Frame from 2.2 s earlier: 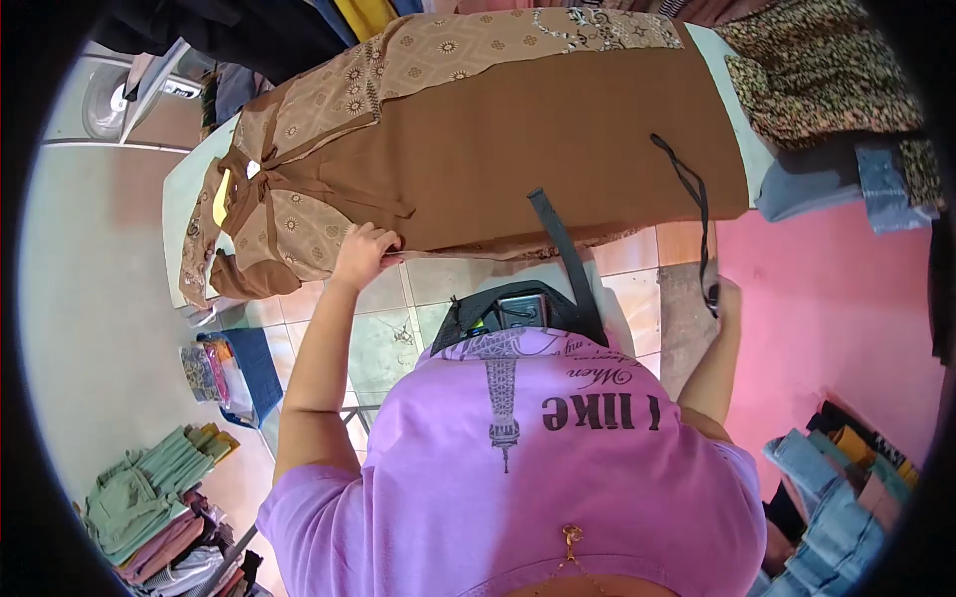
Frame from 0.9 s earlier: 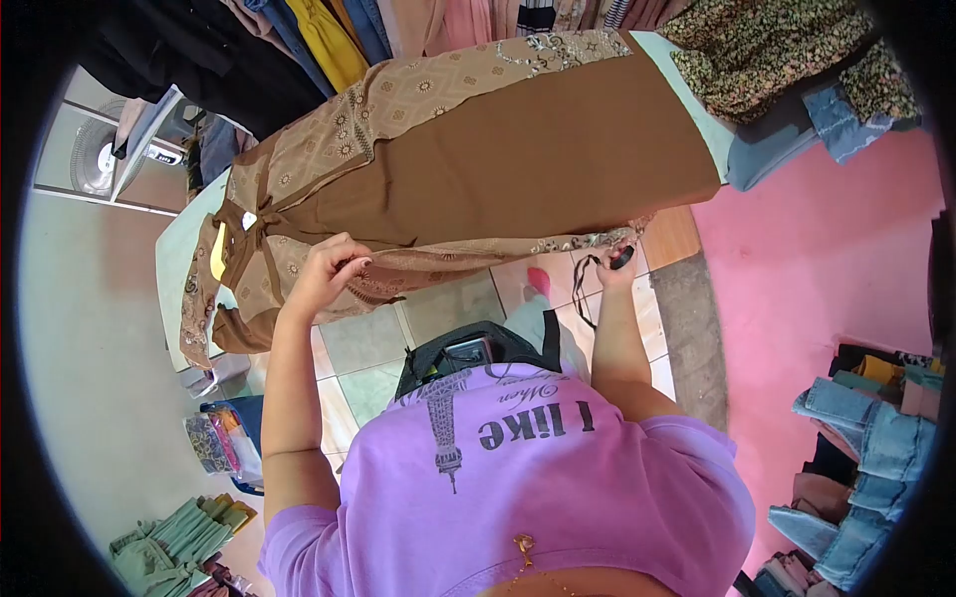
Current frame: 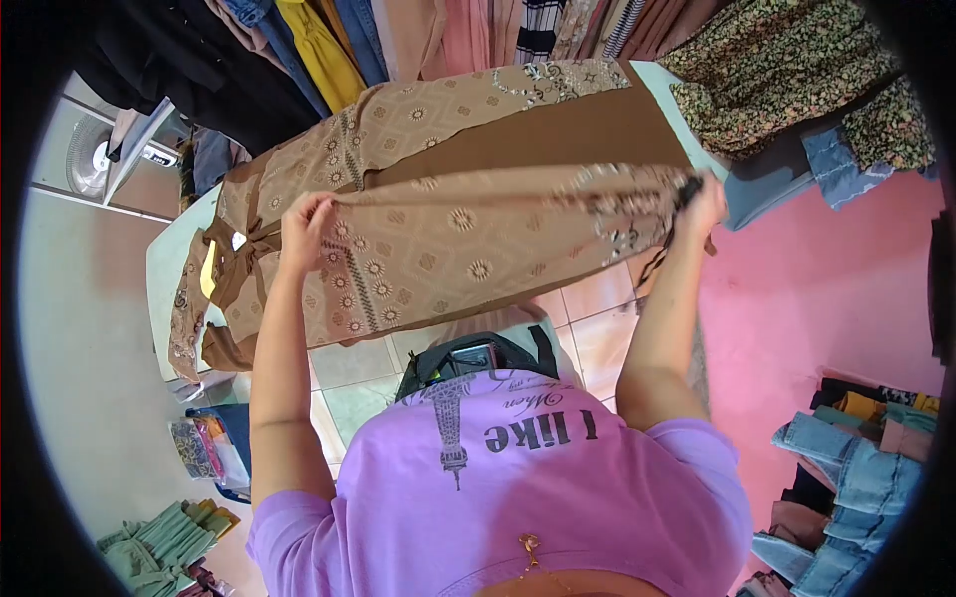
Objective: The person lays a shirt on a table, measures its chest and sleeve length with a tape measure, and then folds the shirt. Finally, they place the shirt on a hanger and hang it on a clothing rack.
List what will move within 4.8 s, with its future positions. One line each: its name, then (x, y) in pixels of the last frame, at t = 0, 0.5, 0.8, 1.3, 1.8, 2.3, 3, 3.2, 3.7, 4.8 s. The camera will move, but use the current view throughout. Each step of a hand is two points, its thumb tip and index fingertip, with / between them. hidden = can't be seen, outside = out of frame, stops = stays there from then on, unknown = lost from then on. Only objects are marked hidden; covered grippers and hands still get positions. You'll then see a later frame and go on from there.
brown patterned dress on a wooden hanger: (441, 209) (461, 202) (470, 200) (459, 205) (430, 217) (425, 217) (417, 218) (407, 212) stops
black retractable tape measure: (692, 190) (690, 167) (718, 185) (713, 176) (667, 188) (615, 199) (541, 175) (541, 191) (373, 203) (259, 278)
left hand: (328, 205)/(331, 198) (331, 238)/(314, 219) (348, 271)/(327, 251) (345, 271)/(327, 248) (277, 315)/(260, 305) (246, 315)/(232, 301) (237, 321)/(229, 301) (234, 315)/(225, 296) (208, 289)/(201, 282) (206, 281)/(205, 281)
right hand: (706, 172)/(701, 168) (681, 165)/(689, 156) (704, 167)/(708, 171) (700, 156)/(702, 160) (662, 176)/(664, 152) (613, 203)/(615, 171) (536, 171)/(530, 133) (535, 183)/(529, 149) (365, 202)/(374, 190) (258, 285)/(257, 274)

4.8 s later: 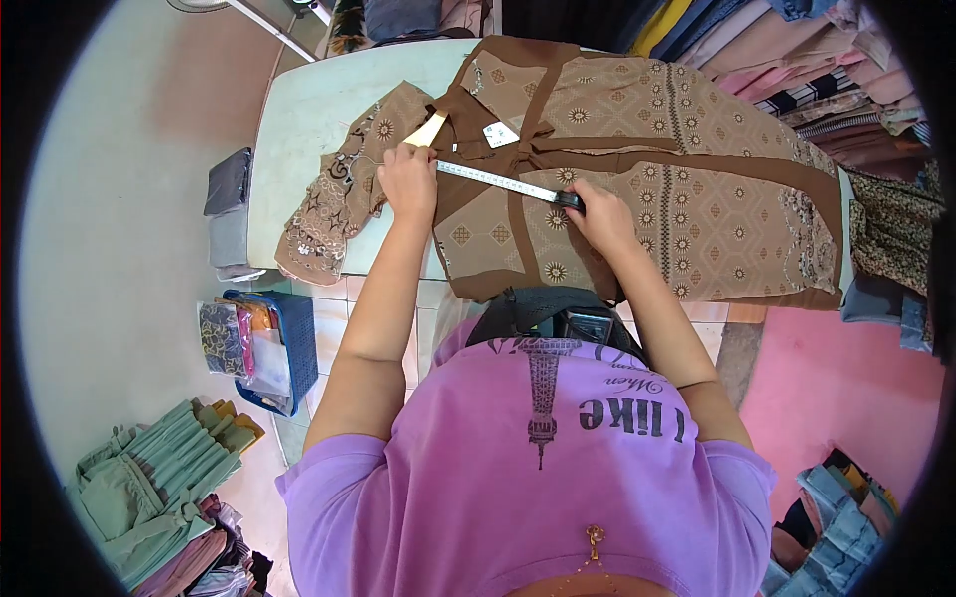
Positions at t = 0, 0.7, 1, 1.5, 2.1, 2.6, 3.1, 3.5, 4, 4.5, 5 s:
black retractable tape measure: (572, 200) (579, 193) (600, 189) (649, 194) (701, 198) (737, 200) (760, 208) (779, 211) (776, 202) (774, 201) (810, 212)
left hand: (433, 159)/(430, 157) (460, 193)/(441, 166) (466, 198)/(448, 165) (481, 196)/(473, 162) (515, 202)/(515, 167) (550, 203)/(538, 167) (577, 204)/(566, 173) (598, 210)/(597, 177) (612, 196)/(607, 166) (641, 199)/(631, 171) (674, 206)/(669, 179)
right hand: (569, 208)/(575, 194) (577, 199)/(582, 187) (597, 195)/(604, 183) (644, 202)/(649, 186) (696, 205)/(699, 190) (731, 207)/(733, 195) (753, 213)/(754, 202) (771, 216)/(773, 203) (768, 209)/(770, 196) (769, 209)/(770, 197) (803, 218)/(804, 206)

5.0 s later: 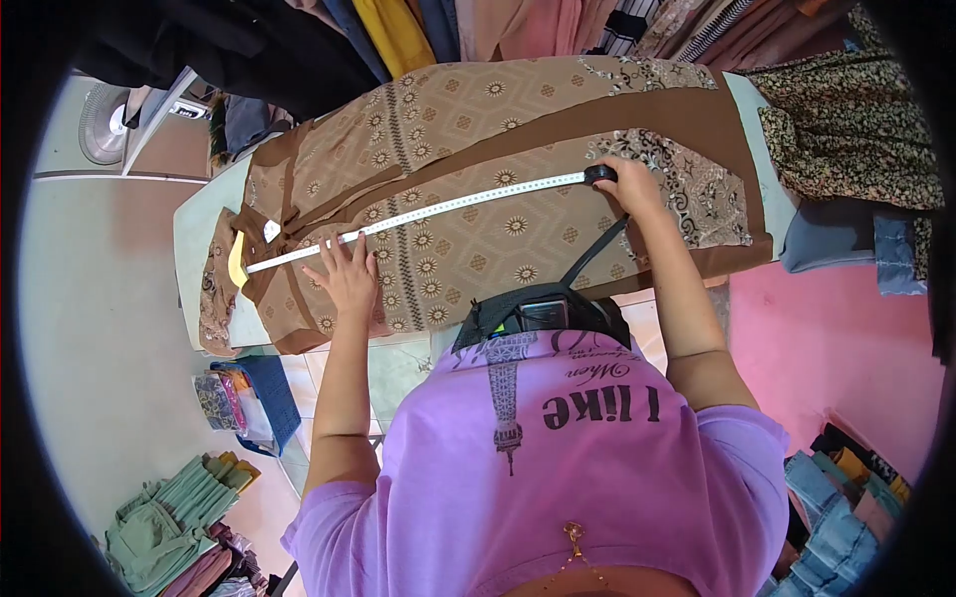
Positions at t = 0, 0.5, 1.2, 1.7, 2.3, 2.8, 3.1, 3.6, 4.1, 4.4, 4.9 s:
brown patterned dress on a wooden hanger: (456, 191) (456, 191) (456, 191) (456, 191) (456, 191) (456, 191) (456, 191) (456, 191) (480, 180) (462, 183) (457, 207)
black retractable tape measure: (600, 175) (695, 169) (759, 172) (780, 174) (780, 172) (780, 171) (781, 170) (779, 174) (822, 150) hidden (777, 209)
left hand: (369, 255)/(359, 233) (397, 253)/(386, 226) unknown
right hand: (596, 187)/(595, 169) (664, 174)/(665, 157) (743, 177)/(744, 162) (770, 182)/(765, 167) (767, 179)/(762, 163) (768, 179)/(765, 163) (768, 179)/(765, 164) (770, 182)/(769, 164) (803, 147)/(809, 133) unknown

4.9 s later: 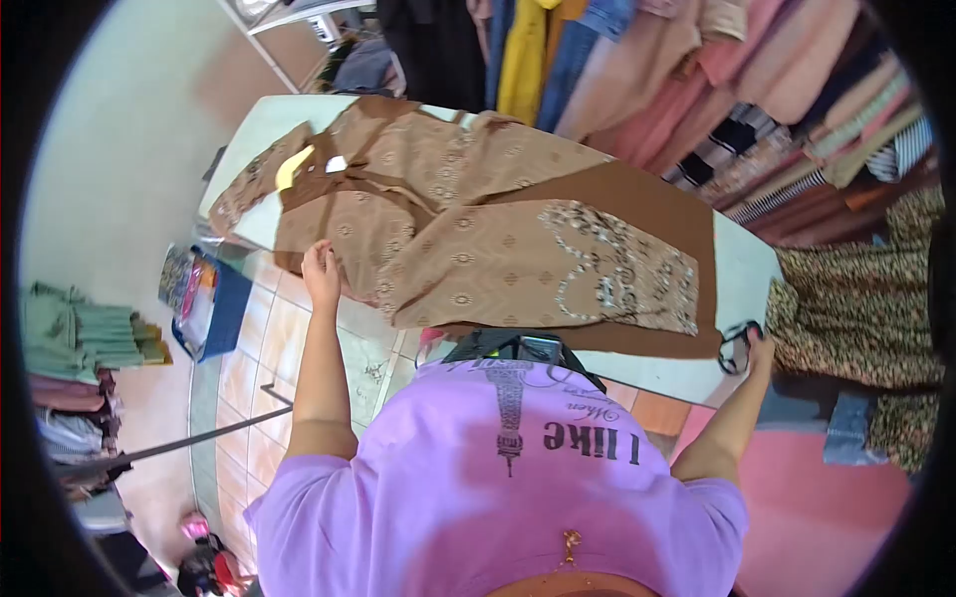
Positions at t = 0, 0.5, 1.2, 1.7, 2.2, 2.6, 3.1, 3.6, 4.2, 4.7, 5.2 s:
brown patterned dress on a wooden hanger: (478, 231) (432, 211) (394, 226) (364, 269) (417, 286) (451, 300) (450, 268) (437, 270) (407, 260) stops
black retractable tape measure: (750, 333) (641, 315) stops
tan patterned scarf: (251, 182) (251, 182) (251, 182) (251, 182) (247, 168) (265, 153) (365, 196) (364, 202) (341, 214) (344, 233) (361, 235)
left hand: (329, 250)/(326, 242) (284, 219)/(270, 214) (287, 203)/(283, 187) (287, 224)/(295, 202) (276, 137)/(268, 135) (291, 120)/(304, 124) (403, 232)/(429, 222) (392, 238)/(417, 219) (385, 236)/(407, 226) (379, 197)/(385, 205) (405, 240)/(401, 237)
right hand: (748, 331)/(759, 330) (590, 224)/(624, 217) (436, 383)/(443, 381) (365, 230)/(382, 208) (425, 308)/(441, 305) (476, 324)/(502, 323) (425, 260)/(455, 268) (426, 257)/(444, 260) (411, 267)/(425, 269) (417, 276)/(430, 274) (428, 264)/(442, 269)

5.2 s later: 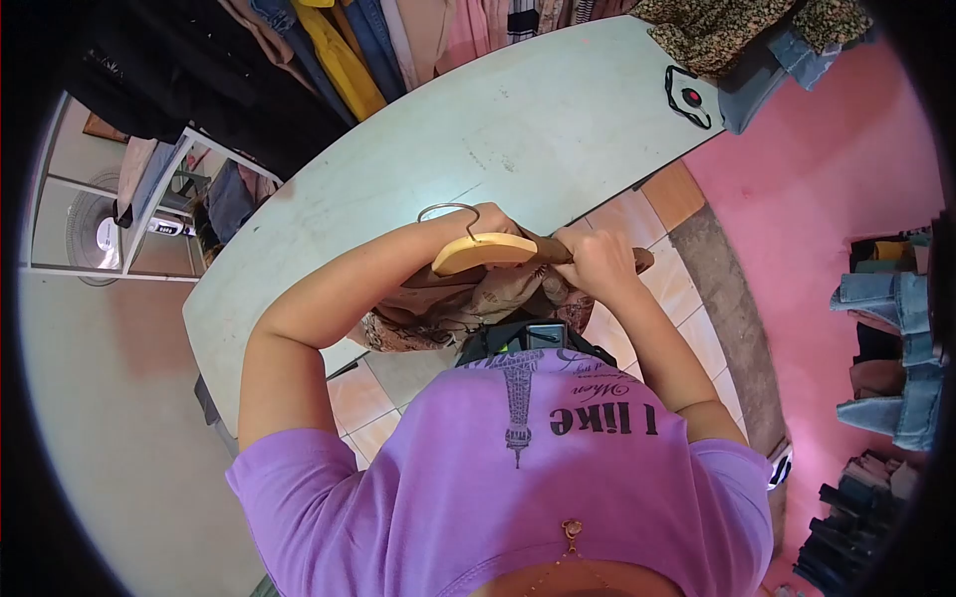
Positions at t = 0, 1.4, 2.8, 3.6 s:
brown patterned dress on a wooden hanger: (493, 290) (562, 316) (741, 219) (894, 216)
tan patterned scarf: (448, 310) (571, 151) (722, 220) (902, 207)
left hand: (509, 265)/(502, 267) (417, 6)/outside (736, 148)/(737, 106) unknown
right hand: (552, 260)/(566, 251) (660, 288)/(665, 275) (800, 203)/(808, 196) unknown

